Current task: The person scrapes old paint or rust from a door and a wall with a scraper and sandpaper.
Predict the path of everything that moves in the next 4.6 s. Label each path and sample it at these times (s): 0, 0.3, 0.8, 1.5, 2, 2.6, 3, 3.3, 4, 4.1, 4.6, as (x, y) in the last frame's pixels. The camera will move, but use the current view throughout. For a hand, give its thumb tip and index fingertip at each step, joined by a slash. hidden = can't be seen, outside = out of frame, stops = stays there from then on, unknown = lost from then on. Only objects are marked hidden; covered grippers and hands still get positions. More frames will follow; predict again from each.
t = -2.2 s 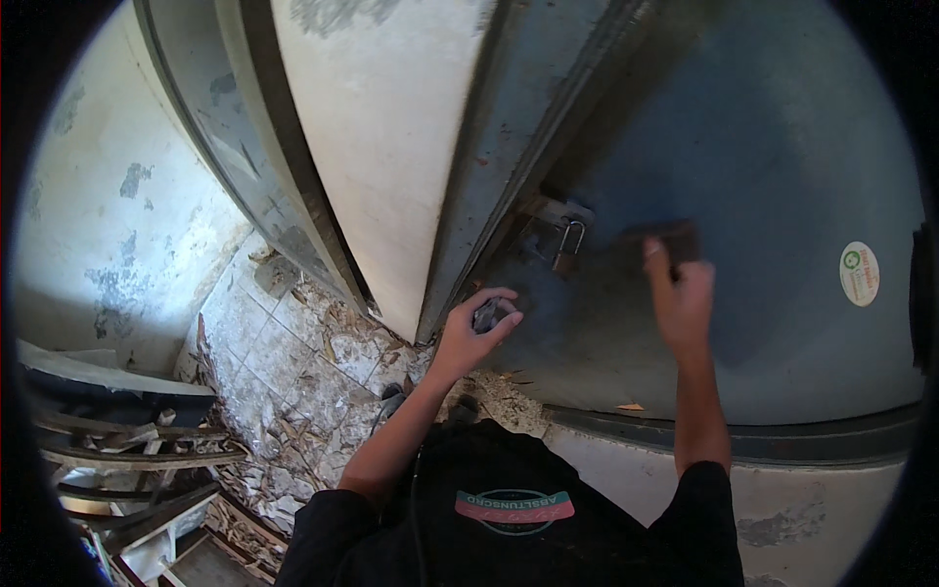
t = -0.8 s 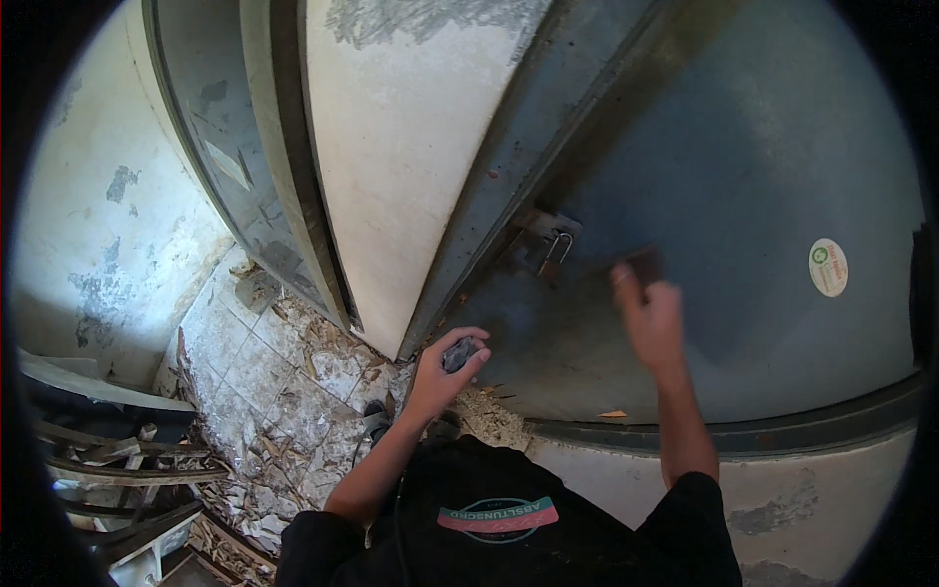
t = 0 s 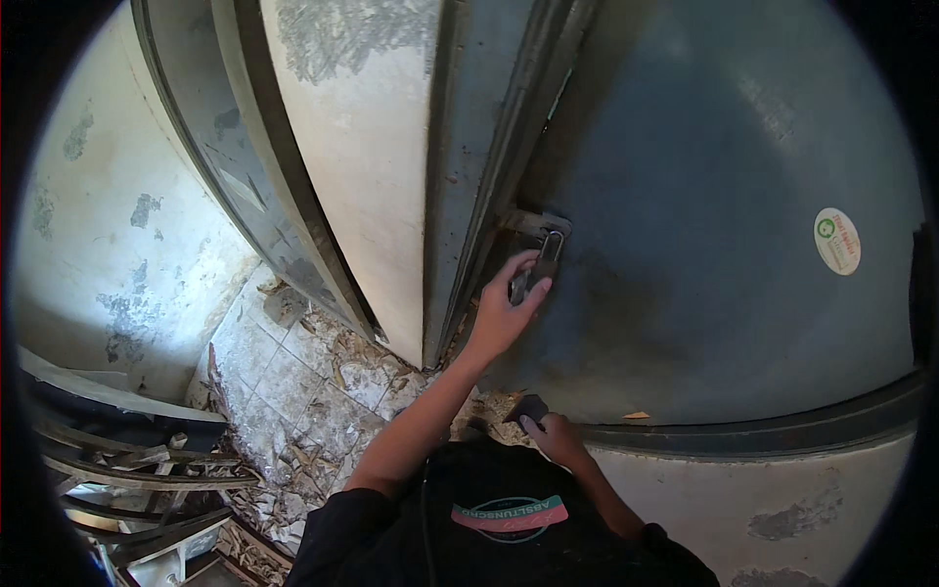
folded brown sandpaper: (528, 409) (521, 413) (497, 417) (413, 418) (278, 321) (244, 317) (380, 399) (422, 446) (466, 433) (468, 434) (500, 463)
small metal scraper: (521, 285) (508, 275) (355, 345) hidden hidden hidden hidden hidden hidden hidden (480, 473)
hinged glass window with gray frame: (235, 161) (235, 161) (235, 161) (243, 157) (157, 175) (157, 107) (181, 81) (197, 88) (226, 93) (224, 95) (245, 191)
left hand: (546, 285)/(536, 260) (535, 269)/(530, 255) (373, 328)/(374, 319) (355, 287)/(362, 265) (311, 360)/(311, 345) (286, 356)/(289, 342) (302, 329)/(307, 314) (316, 312)/(319, 299) (337, 302)/(340, 290) (340, 316)/(339, 301) (504, 483)/(498, 470)
right hand: (523, 419)/(540, 433) (518, 424)/(530, 433) (502, 423)/(525, 425) (410, 423)/(431, 436) (290, 324)/(283, 280) (236, 331)/(243, 310) (369, 411)/(372, 398) (410, 450)/(411, 458) (459, 441)/(476, 452) (460, 443)/(476, 450) (503, 472)/(517, 481)

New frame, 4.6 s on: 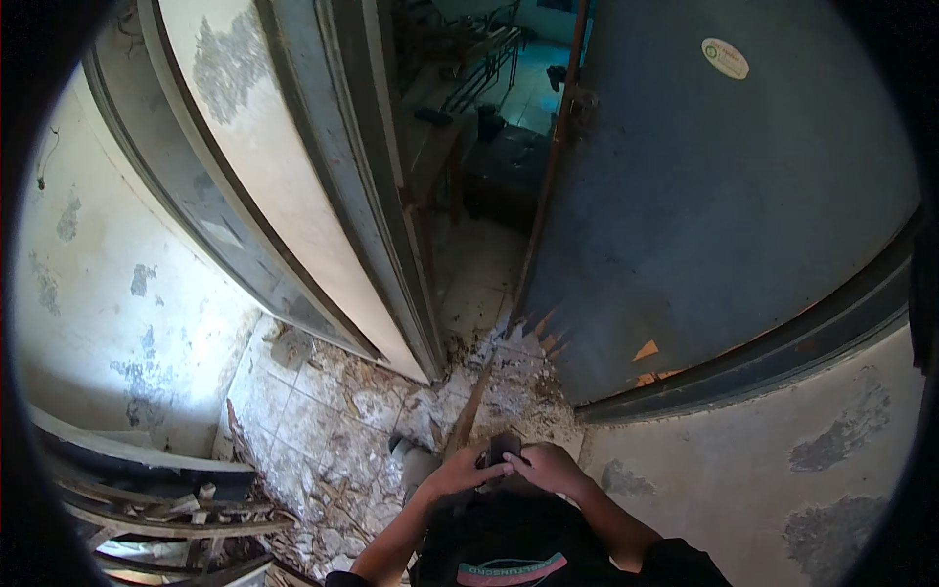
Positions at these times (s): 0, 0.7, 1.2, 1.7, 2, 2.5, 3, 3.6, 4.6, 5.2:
folded brown sandpaper: (503, 449) (494, 443) (477, 388) (529, 349) (566, 329) (554, 277) (525, 252) (454, 195) (414, 156) (445, 154)
small metal scraper: (483, 461) (472, 454) (455, 402) (517, 369) (554, 345) (541, 292) (511, 265) (450, 208) hidden hidden
blue-gray wooden door with padlock: (704, 183) (704, 183) (688, 198) (677, 176) (654, 174) (634, 156) (634, 130) (605, 51) stops
left hand: (507, 466)/(503, 457) (493, 447)/(489, 448) (475, 395)/(467, 397) (532, 353)/(524, 363) (568, 332)/(560, 339) (552, 280)/(539, 282) (523, 255)/(512, 258) (457, 195)/(447, 205) (423, 144)/(401, 153) (453, 147)/(451, 161)
right hand: (508, 457)/(528, 466) (580, 277)/(585, 282) (589, 139)/(598, 137) (585, 146)/(588, 151) (563, 175)/(563, 189) (532, 230)/(534, 228) (541, 256)/(542, 250) (546, 273)/(542, 267) (422, 152)/(423, 163) (437, 150)/(443, 158)

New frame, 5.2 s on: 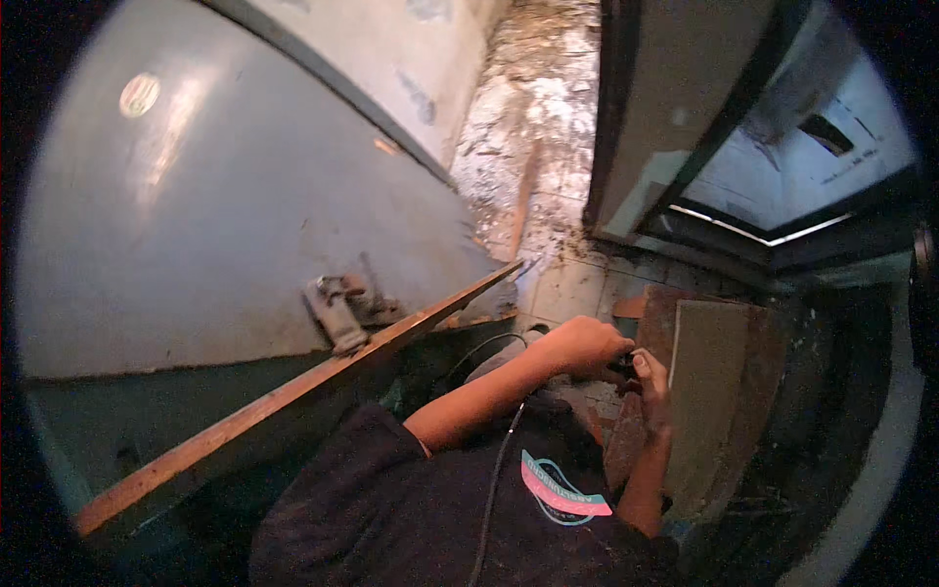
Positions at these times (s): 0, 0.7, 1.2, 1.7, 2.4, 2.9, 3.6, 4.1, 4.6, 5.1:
folded brown sandpaper: (628, 364) (485, 399) (473, 401) (475, 402) (438, 366) (513, 312) (520, 304) (544, 313) (558, 321) (536, 299)
small metal scraper: hidden hidden (454, 402) (438, 393) (412, 380) (294, 413) (294, 407) (263, 406) (331, 383) (327, 365)
blue-gray wooden door with padlock: (235, 205) (228, 166) (216, 172) (190, 198) (170, 291) (170, 291) (187, 284) (215, 267) (201, 263) (199, 241)
left hand: (615, 381)/(616, 357) (486, 415)/(488, 392) (471, 419)/(471, 395) (470, 419)/(470, 391) (434, 386)/(427, 361) (299, 390)/(266, 415) (296, 380)/(265, 409) (268, 378)/(237, 404) (331, 357)/(317, 376) (327, 345)/(320, 365)
right hand: (643, 356)/(629, 364) (390, 344)/(393, 309) (371, 341)/(375, 316) (349, 365)/(354, 338) (448, 365)/(447, 358) (516, 304)/(515, 303) (525, 292)/(526, 293) (546, 303)/(546, 303) (564, 310)/(563, 309) (535, 287)/(539, 290)

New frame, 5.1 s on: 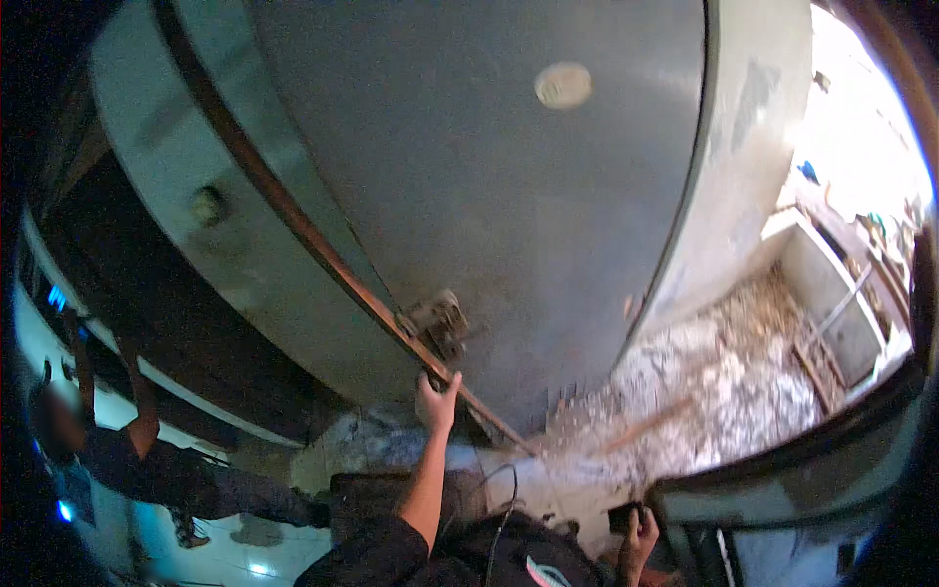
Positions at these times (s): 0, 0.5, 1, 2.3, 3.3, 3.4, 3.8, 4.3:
folded brown sandpaper: (625, 518) (631, 475) hidden (587, 468) (593, 489) (590, 488) (575, 490) (558, 485)
small metal scraper: (436, 382) (436, 384) hidden (431, 387) (377, 330) stops
blue-gray wooden door with padlock: (506, 198) (513, 144) (523, 116) (528, 144) (483, 240) (485, 237) (495, 230) (516, 215)
left hand: (459, 374)/(427, 371) (456, 380)/(423, 376) (459, 384)/(429, 385) (447, 387)/(429, 380) (409, 327)/(373, 317) stops
right hand: (635, 511)/(632, 515) (639, 475)/(640, 462) (620, 439)/(612, 441) (592, 466)/(599, 457) (601, 486)/(601, 488) (600, 485)/(600, 486) (581, 490)/(585, 487) (562, 486)/(566, 485)

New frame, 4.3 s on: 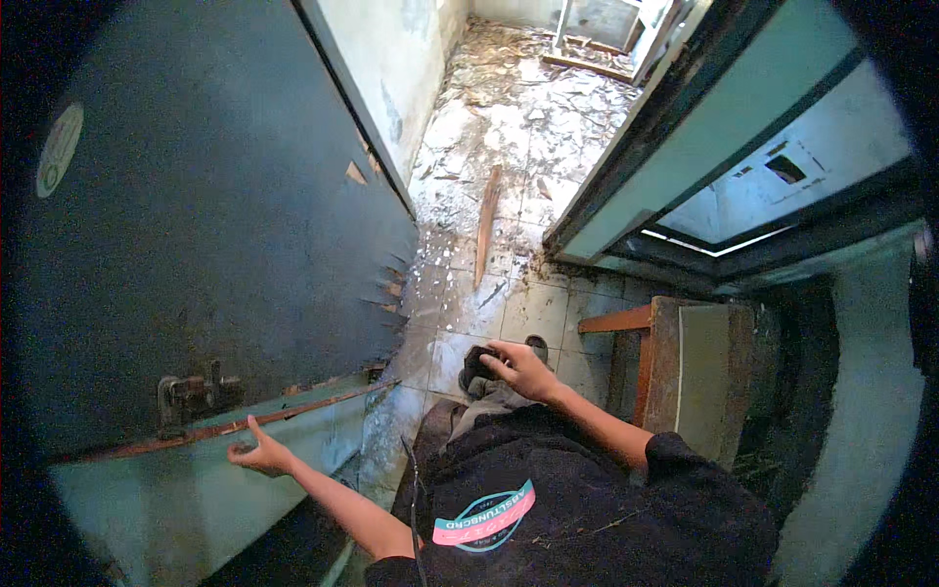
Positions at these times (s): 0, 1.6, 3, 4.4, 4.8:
folded brown sandpaper: (481, 362) (493, 382) (492, 325) (492, 333) (499, 332)
small metal scraper: (245, 446) (471, 397) (521, 348) (568, 259) (584, 234)
blue-gray wooden door with padlock: (198, 227) (344, 289) stops
left hand: (245, 415)/(228, 440) (487, 394)/(486, 383) (489, 330)/(495, 324) (493, 332)/(495, 335) (496, 333)/(496, 333)
right hand: (485, 361)/(486, 353) (497, 384)/(514, 396) (532, 351)/(533, 360) (568, 262)/(569, 263) (582, 236)/(582, 243)

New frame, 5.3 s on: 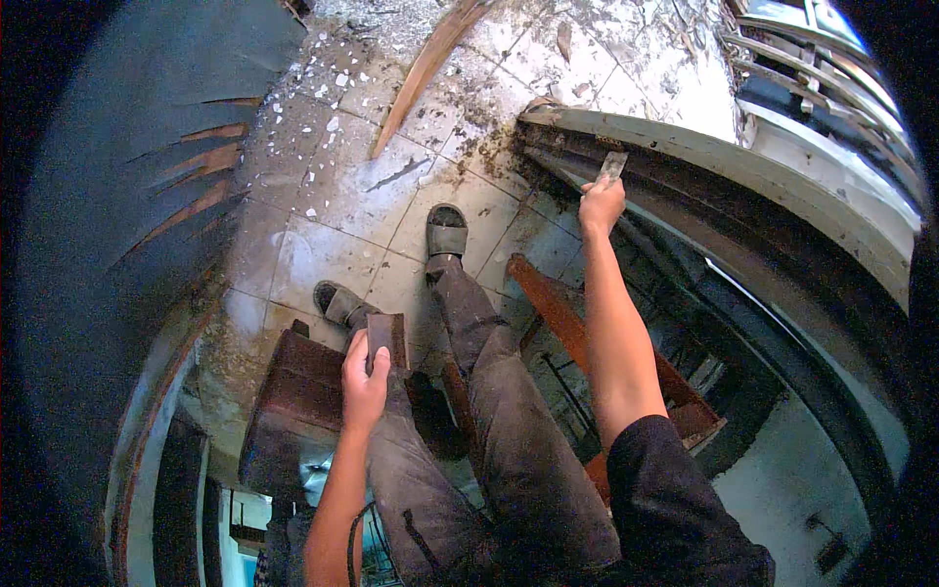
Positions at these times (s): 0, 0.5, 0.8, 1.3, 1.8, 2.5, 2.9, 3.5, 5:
folded brown sandpaper: (392, 344) (393, 354) (393, 360) (396, 352) (404, 339) (401, 333) (415, 340) (421, 344) (287, 361)
small metal scraper: (612, 169) (621, 165) (603, 156) (572, 189) (603, 168) (602, 161) (601, 162) (565, 155) (564, 317)
right hand: (606, 175)/(598, 183) (614, 171)/(609, 175) (602, 167)/(599, 174) (578, 201)/(581, 200) (598, 174)/(594, 181) (588, 166)/(591, 172) (592, 172)/(600, 175) (571, 170)/(580, 163) (569, 323)/(574, 318)

